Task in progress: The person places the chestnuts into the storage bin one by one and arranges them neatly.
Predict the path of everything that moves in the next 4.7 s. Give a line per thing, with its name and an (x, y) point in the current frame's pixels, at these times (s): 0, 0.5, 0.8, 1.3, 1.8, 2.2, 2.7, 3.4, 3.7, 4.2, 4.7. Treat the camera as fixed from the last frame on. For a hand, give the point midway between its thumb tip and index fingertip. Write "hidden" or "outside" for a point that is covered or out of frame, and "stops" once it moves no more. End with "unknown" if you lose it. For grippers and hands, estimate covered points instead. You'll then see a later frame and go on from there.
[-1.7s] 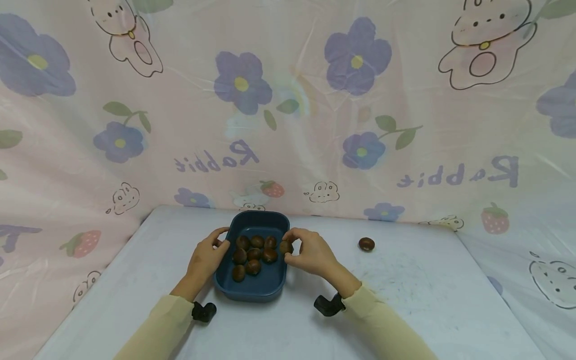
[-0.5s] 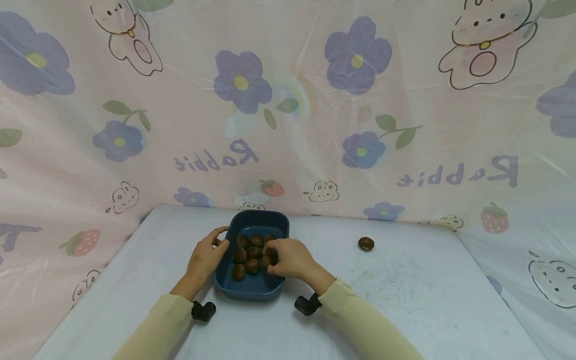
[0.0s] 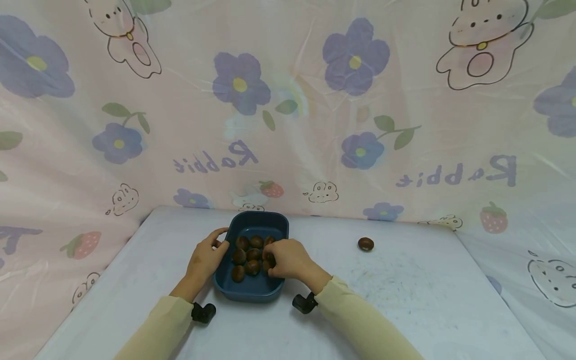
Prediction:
right hand: (269, 268) (269, 267) (268, 266) (274, 258) (292, 248) (306, 248) (318, 245) (344, 242) (355, 244) (365, 244) (367, 246)

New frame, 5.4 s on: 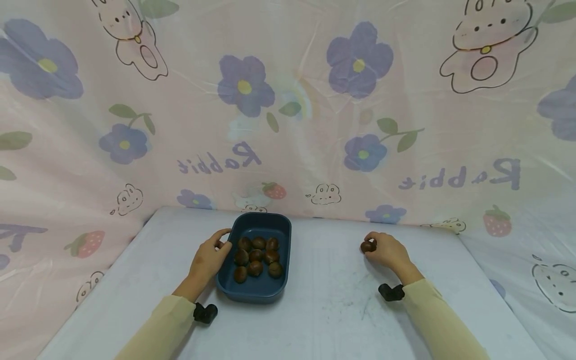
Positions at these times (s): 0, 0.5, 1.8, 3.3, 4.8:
glossy reddish-brown chestnut: (368, 247) (368, 247) (344, 247) (293, 257) (257, 273)
right hand: (370, 250) (369, 251) (346, 250) (292, 262) (255, 279)

